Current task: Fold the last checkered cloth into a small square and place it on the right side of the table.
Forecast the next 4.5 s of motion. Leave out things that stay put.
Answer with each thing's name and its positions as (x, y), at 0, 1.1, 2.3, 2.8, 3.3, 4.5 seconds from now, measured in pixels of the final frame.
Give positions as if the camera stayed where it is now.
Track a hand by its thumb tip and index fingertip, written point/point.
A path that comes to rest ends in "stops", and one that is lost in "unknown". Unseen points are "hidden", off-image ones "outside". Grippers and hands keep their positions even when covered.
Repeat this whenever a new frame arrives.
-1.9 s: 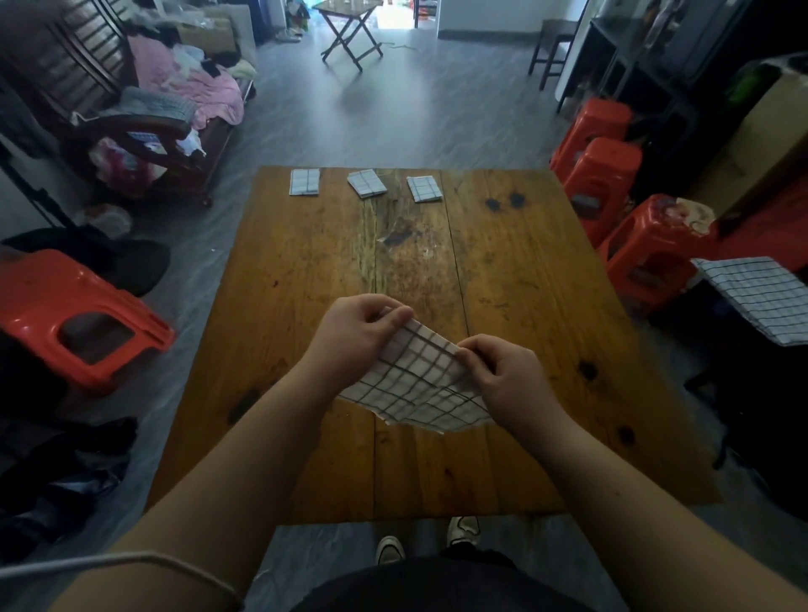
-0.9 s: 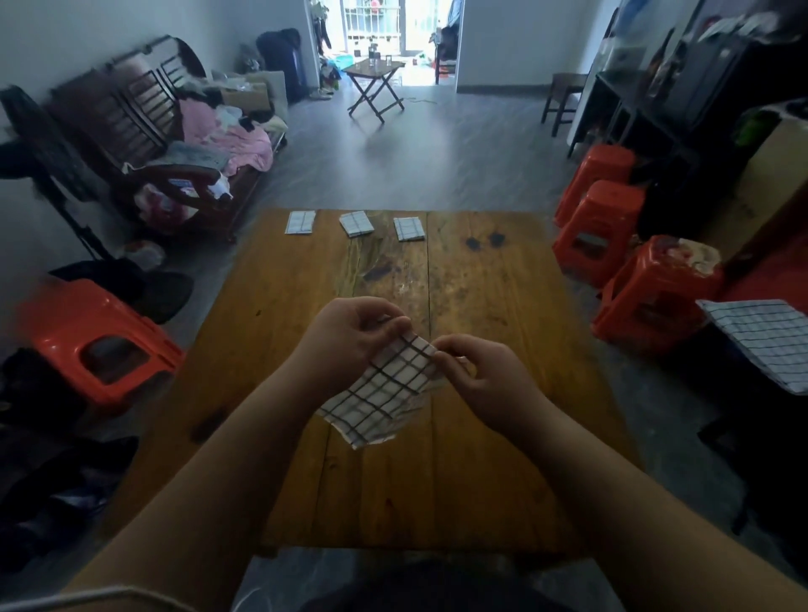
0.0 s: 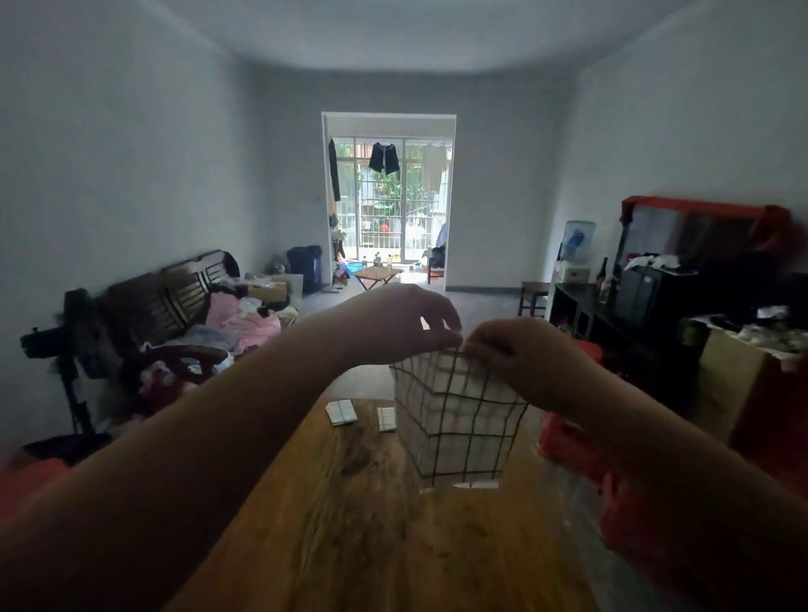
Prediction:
white checkered cloth: (457, 416) (446, 341) (394, 365) (402, 368) (395, 392) (389, 420)
left hand: (458, 335)/(460, 327) (426, 272)/(438, 258) (408, 284)/(403, 273) (396, 291)/(397, 295) (408, 326)/(406, 323) (388, 366)/(399, 347)
right hand: (465, 345)/(465, 359) (429, 257)/(436, 275) (413, 321)/(412, 326) (419, 319)/(409, 319) (413, 345)/(407, 355) (397, 383)/(397, 403)

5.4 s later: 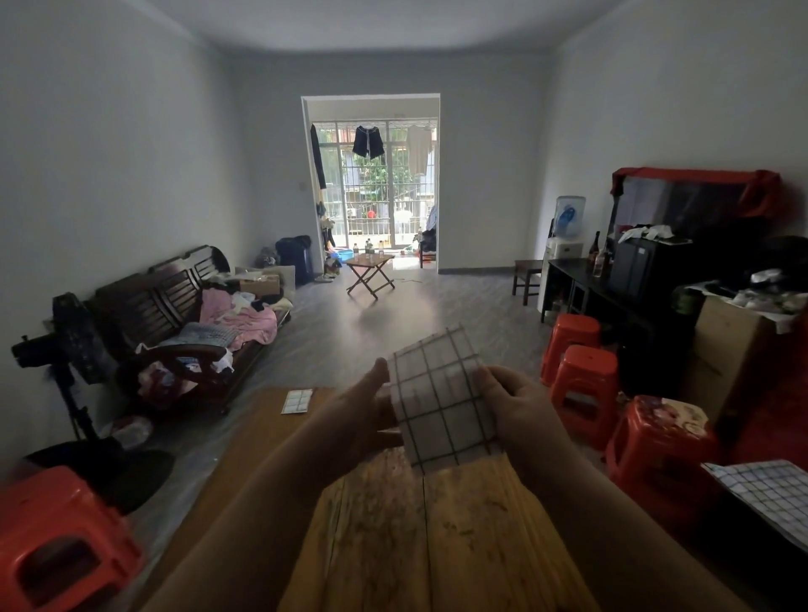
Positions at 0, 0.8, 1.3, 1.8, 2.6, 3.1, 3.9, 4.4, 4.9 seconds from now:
white checkered cloth: (442, 400) (442, 441) (448, 444) (472, 473) (387, 556) outside outside outside outside
left hand: (391, 366)/(412, 384) (412, 404)/(417, 398) (421, 406)/(421, 407) (455, 415)/(453, 417) (365, 507)/(367, 516) outside outside outside outside
right hand: (479, 363)/(461, 372) (480, 408)/(474, 398) (488, 419)/(483, 421) (480, 427)/(476, 433) (408, 498)/(406, 508) outside outside outside outside

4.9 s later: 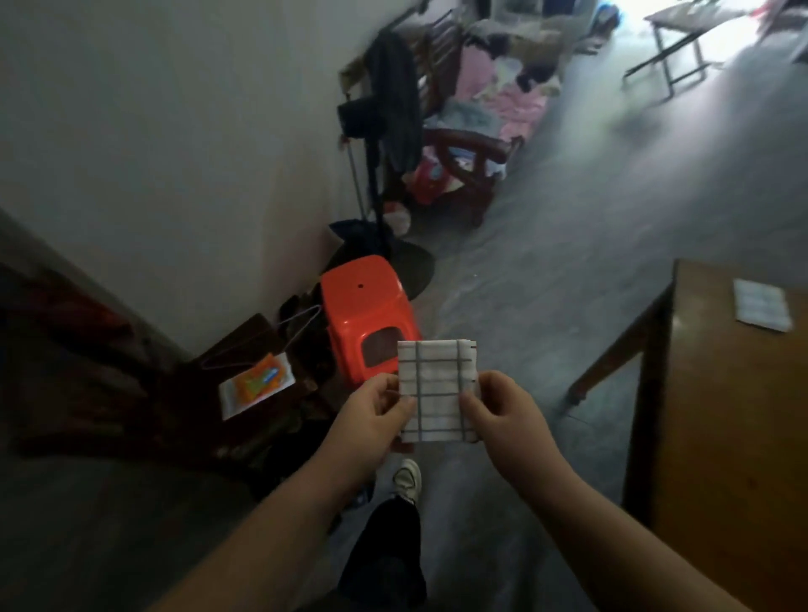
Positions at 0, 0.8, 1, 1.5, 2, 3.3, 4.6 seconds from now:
white checkered cloth: (438, 391) (594, 179) (643, 147) (729, 104) outside outside outside
left hand: (412, 397)/(418, 388) (575, 169)/(580, 166) (629, 131)/(631, 132) (716, 88)/(716, 89) outside outside outside
right hand: (462, 391)/(460, 390) (611, 172)/(607, 174) (661, 141)/(657, 143) (744, 101)/(742, 101) outside outside outside

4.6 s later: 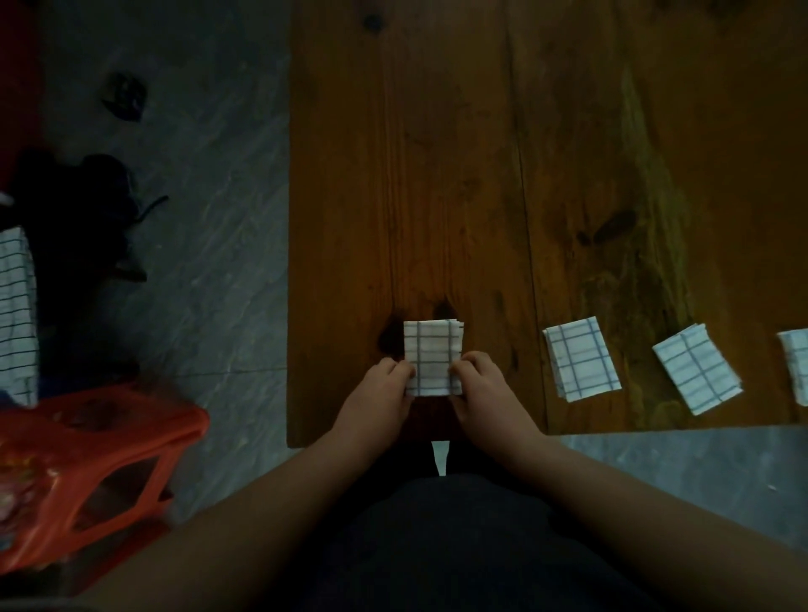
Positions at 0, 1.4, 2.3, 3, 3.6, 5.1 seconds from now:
folded white checkered cloth: (582, 358) (576, 345) (561, 342) stops
folded white checkered cloth: (697, 368) (697, 368) (697, 368) (697, 368) (685, 367) (671, 336)
left hand: (415, 391)/(418, 365) (495, 376)/(495, 340) (556, 378)/(553, 343) (556, 375)/(552, 343) (674, 381)/(673, 349) (688, 365)/(684, 329)
right hand: (448, 393)/(447, 361) (547, 379)/(541, 352) (594, 371)/(585, 342) (591, 376)/(582, 344) (716, 379)/(712, 337) (719, 368)/(707, 333)

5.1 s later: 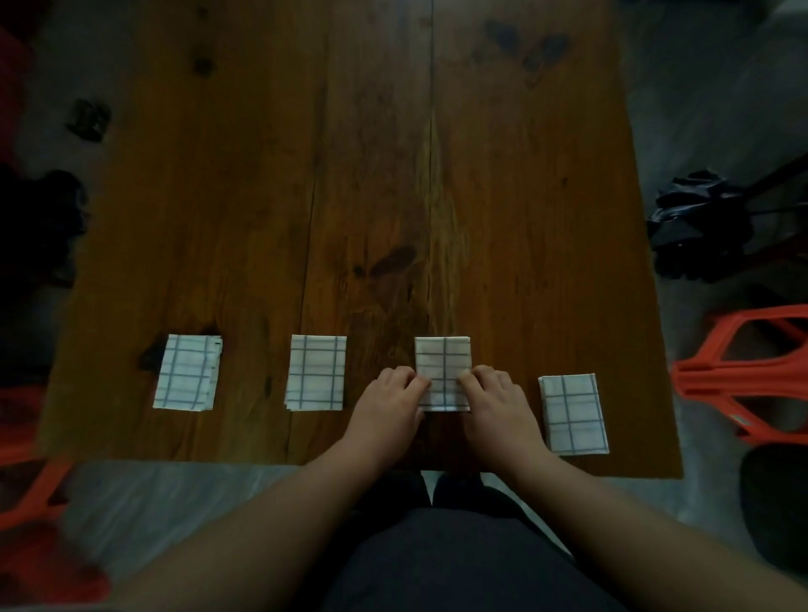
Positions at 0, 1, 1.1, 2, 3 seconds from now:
folded white checkered cloth: (573, 414) (573, 414) (573, 414) (564, 382) (558, 373)
left hand: (426, 402)/(430, 365) (442, 394)/(444, 354) (477, 398)/(477, 357) (559, 415)/(557, 378) (543, 406)/(550, 377)
right hand: (459, 407)/(458, 371) (485, 406)/(480, 364) (517, 405)/(509, 366) (596, 420)/(587, 388) (592, 413)/(582, 382)

